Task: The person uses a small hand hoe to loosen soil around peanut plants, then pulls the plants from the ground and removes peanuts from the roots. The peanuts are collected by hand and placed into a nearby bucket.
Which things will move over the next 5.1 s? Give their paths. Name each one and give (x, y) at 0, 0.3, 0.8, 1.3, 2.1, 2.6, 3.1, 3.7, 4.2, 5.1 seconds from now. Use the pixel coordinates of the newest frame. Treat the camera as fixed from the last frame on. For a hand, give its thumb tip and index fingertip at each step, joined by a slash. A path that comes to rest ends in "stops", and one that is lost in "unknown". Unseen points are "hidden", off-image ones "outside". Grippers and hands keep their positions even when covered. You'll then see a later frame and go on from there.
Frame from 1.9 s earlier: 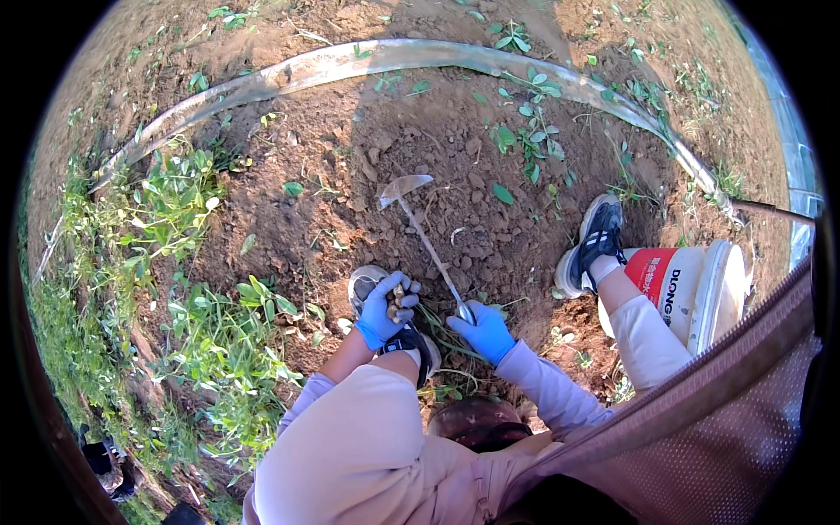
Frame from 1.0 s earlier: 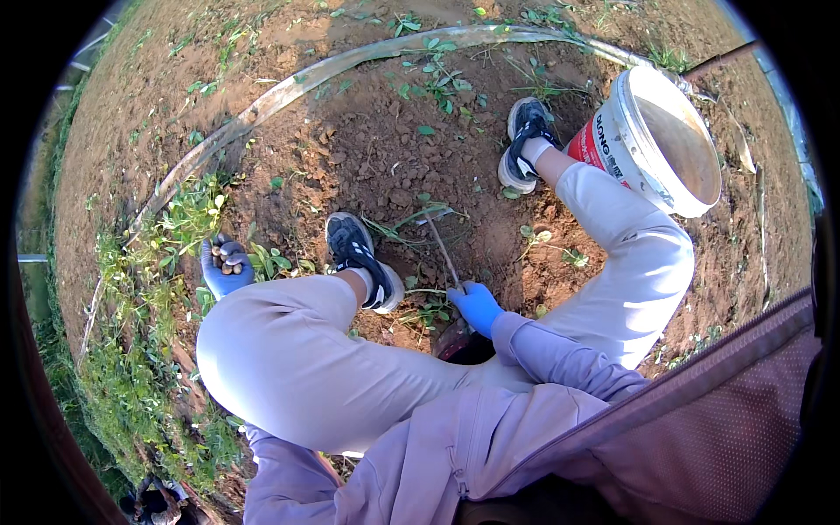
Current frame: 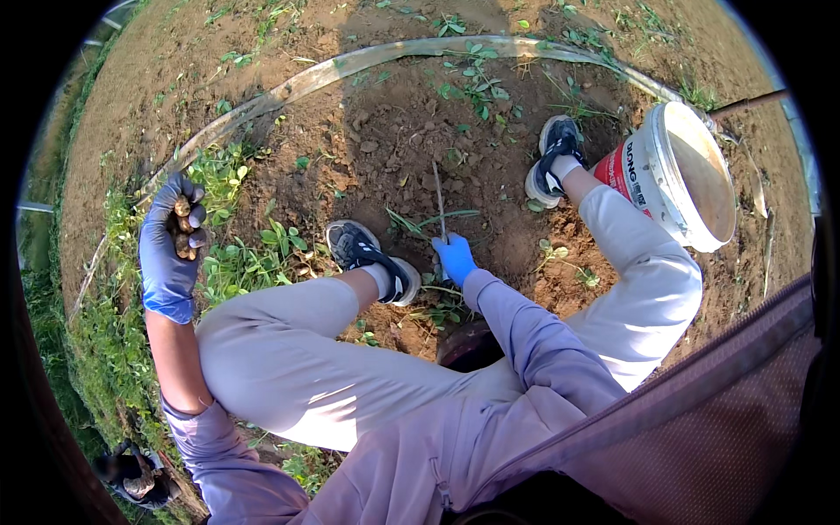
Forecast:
small metal hand hoe: (441, 210) (441, 209) (433, 149) (454, 227) (478, 231) (447, 252) (443, 235) (478, 130) (465, 167) (468, 163)
handful of peanuts: (184, 228) (186, 225) (199, 217) (187, 224) (215, 209) (642, 100) hidden hidden hidden hidden
left hand: (171, 181)/(183, 186) (175, 180)/(185, 185) (191, 171)/(204, 181) (182, 176)/(196, 186) (221, 151)/(237, 159) (669, 61)/(655, 82) (533, 36)/(508, 38) (368, 176)/(372, 164) (388, 162)/(384, 162) (345, 119)/(348, 123)
right hand: (434, 239)/(437, 247) (432, 236)/(435, 243) (432, 175)/(432, 189) (465, 267)/(472, 276) (473, 269)/(477, 276) (411, 286)/(420, 279) (420, 266)/(423, 266) (483, 151)/(489, 161) (462, 191)/(459, 198) (471, 180)/(465, 187)

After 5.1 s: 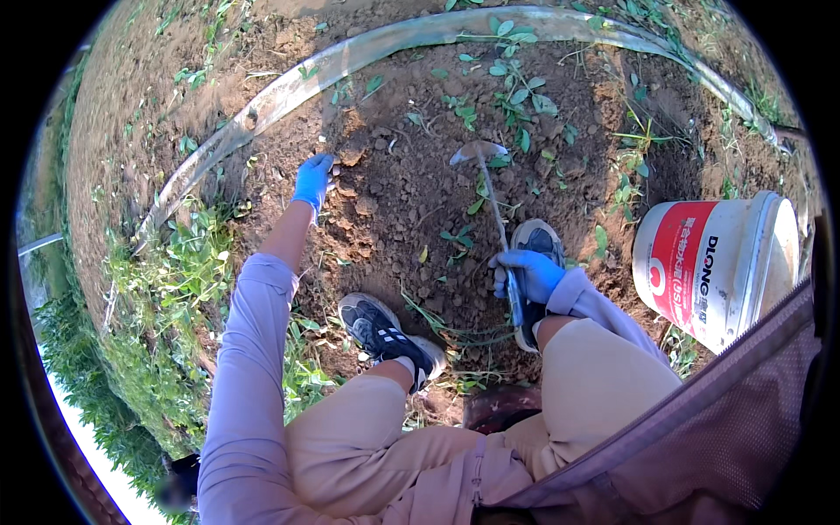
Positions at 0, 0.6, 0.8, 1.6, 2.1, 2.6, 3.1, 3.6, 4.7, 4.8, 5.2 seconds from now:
small metal hand hoe: (500, 228) (498, 222) (499, 218) (497, 226) (497, 227) (511, 215) (449, 215) (491, 182) (498, 186) (496, 191) (494, 195)
few loose peanut pods: (329, 175) (241, 175) (280, 180) hidden hidden (320, 218) hidden hidden hidden hidden hidden
leafy peanut plant with pods: (302, 361) (302, 361) (302, 361) (302, 361) (302, 361) (302, 361) (302, 361) (302, 361) (254, 349) (253, 351) (256, 343)
left hand: (329, 155)/(335, 157) (237, 157)/(246, 155) (272, 151)/(292, 152) (397, 136)/(393, 133) (322, 106)/(325, 115) (331, 212)/(330, 210) (378, 364)/(374, 367) (334, 323)/(313, 311) (295, 356)/(262, 336) (295, 356)/(263, 343) (297, 354)/(276, 348)
right hand: (504, 256)/(496, 266) (505, 256)/(497, 265) (504, 255)/(496, 263) (505, 255)/(496, 264) (506, 254)/(496, 263) (511, 238)/(506, 257) (452, 259)/(462, 271) (493, 250)/(497, 257) stops

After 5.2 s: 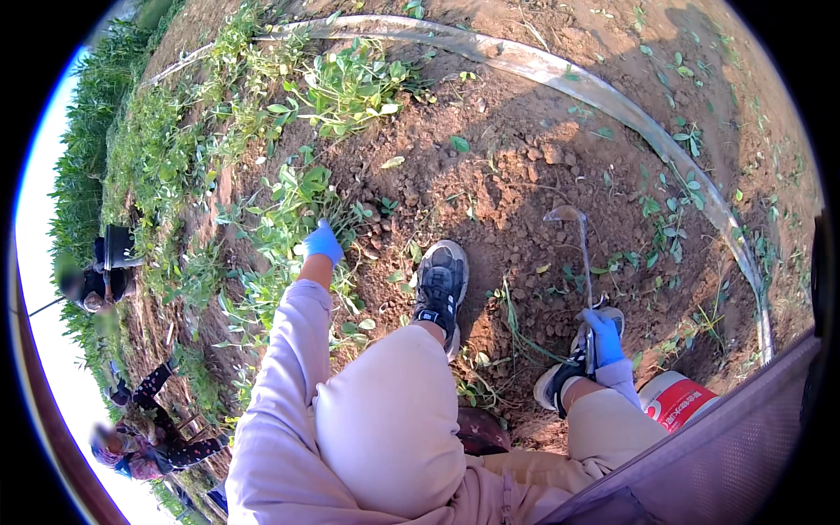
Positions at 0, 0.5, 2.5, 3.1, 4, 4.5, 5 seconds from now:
small metal hand hoe: (587, 273) (580, 280) hidden (580, 236) stops
leafy peanut plant with pods: (310, 203) (301, 204) (311, 226) (311, 226) (311, 226) (304, 217) (304, 223)
left hand: (333, 246)/(317, 224) (339, 241)/(326, 228) (382, 383)/(373, 359) (318, 367)/(306, 353) (360, 240)/(352, 215) (353, 260)/(333, 241) (351, 263)/(340, 258)
right hand: (587, 311)/(582, 317) (586, 310)/(580, 318) (598, 345)/(600, 349) (593, 290)/(596, 294) (422, 245)/(423, 247) (400, 250)/(397, 261) (348, 222)/(343, 246)

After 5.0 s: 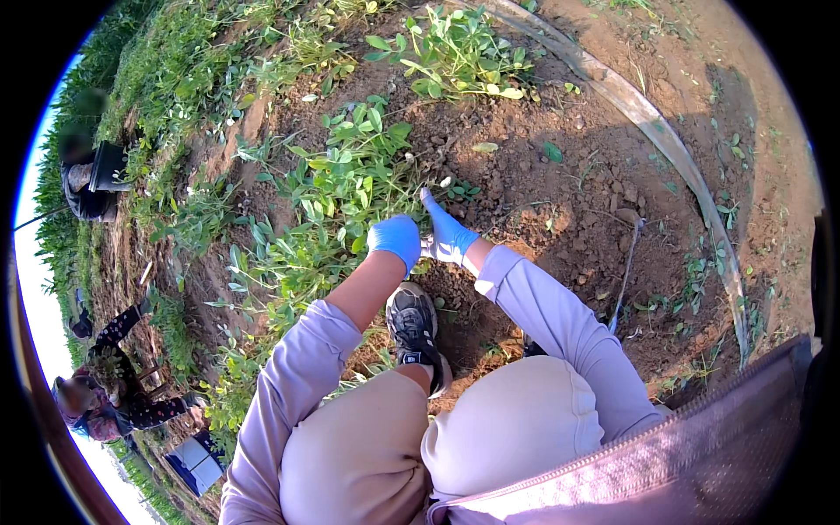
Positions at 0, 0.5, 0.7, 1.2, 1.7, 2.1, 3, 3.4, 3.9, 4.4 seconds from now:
leafy peanut plant with pods: (370, 181) (371, 188) (370, 187) (378, 187) (396, 213) (425, 240) (516, 241) (495, 249) (502, 253) (572, 227)
left hand: (418, 242)/(403, 233) (429, 250)/(416, 249) (428, 247)/(418, 248) (435, 258)/(426, 258) (476, 295)/(449, 290) (412, 189)/(430, 176) (362, 209)/(376, 186) (382, 214)/(380, 185) (460, 236)/(467, 220) (623, 228)/(597, 214)
right hand: (425, 195)/(404, 219) (412, 206)/(407, 215) (409, 207)/(409, 213) (417, 213)/(414, 224) (441, 239)/(440, 250) (440, 245)/(457, 266) (555, 258)/(569, 264) (535, 248)/(547, 264) (528, 254)/(541, 267) (543, 297)/(589, 252)

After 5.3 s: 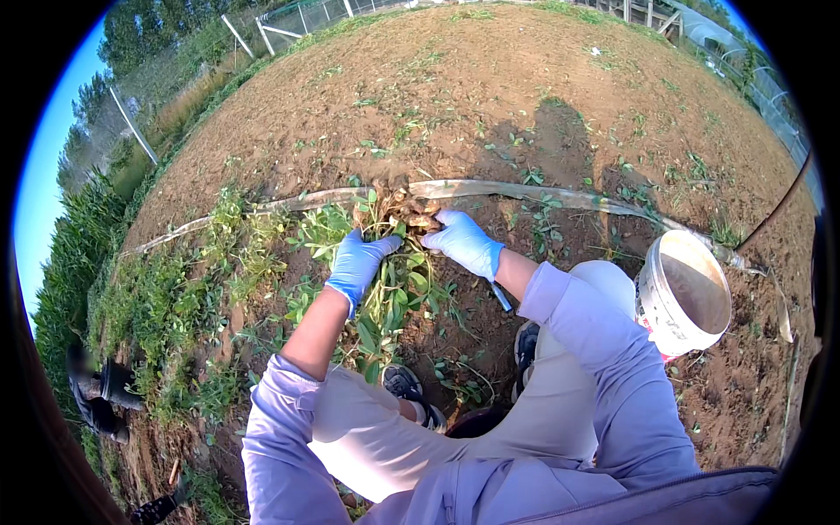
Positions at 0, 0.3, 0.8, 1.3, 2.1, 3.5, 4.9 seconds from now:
leafy peanut plant with pods: (391, 256) (405, 253) (412, 241) (402, 249) (397, 255) (391, 246) (394, 246)
left hand: (399, 237)/(391, 228) (407, 241)/(399, 228) (415, 228)/(404, 214) (408, 235)/(394, 224) (399, 240)/(395, 232) (369, 225)/(381, 227) (388, 224)/(395, 230)
right hand: (423, 237)/(426, 227) (432, 225)/(433, 233) (449, 215)/(449, 227) (435, 233)/(444, 228) (440, 229)/(442, 235) (431, 237)/(424, 239) (421, 254)/(427, 255)

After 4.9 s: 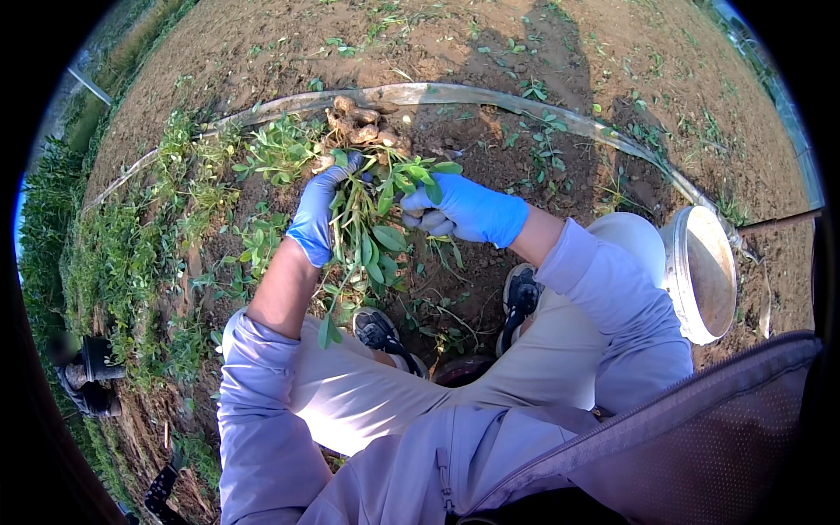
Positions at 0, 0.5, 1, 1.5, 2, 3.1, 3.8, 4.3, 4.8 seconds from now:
leafy peanut plant with pods: (365, 190) (361, 189) (366, 192) (367, 194) (366, 197) (340, 191) stops
left hand: (355, 156)/(366, 162) (341, 161)/(356, 159) (345, 160)/(361, 157) (353, 160)/(367, 164) (354, 162)/(367, 168) (313, 157)/(330, 152) (288, 164)/(305, 158) stops
right hand: (405, 204)/(413, 203) (421, 220)/(416, 197) (411, 206)/(412, 207) (405, 198)/(412, 218) (415, 196)/(414, 207) (427, 200)/(427, 210) (435, 163)/(429, 149) (447, 150)/(436, 153) (433, 176)/(427, 160)

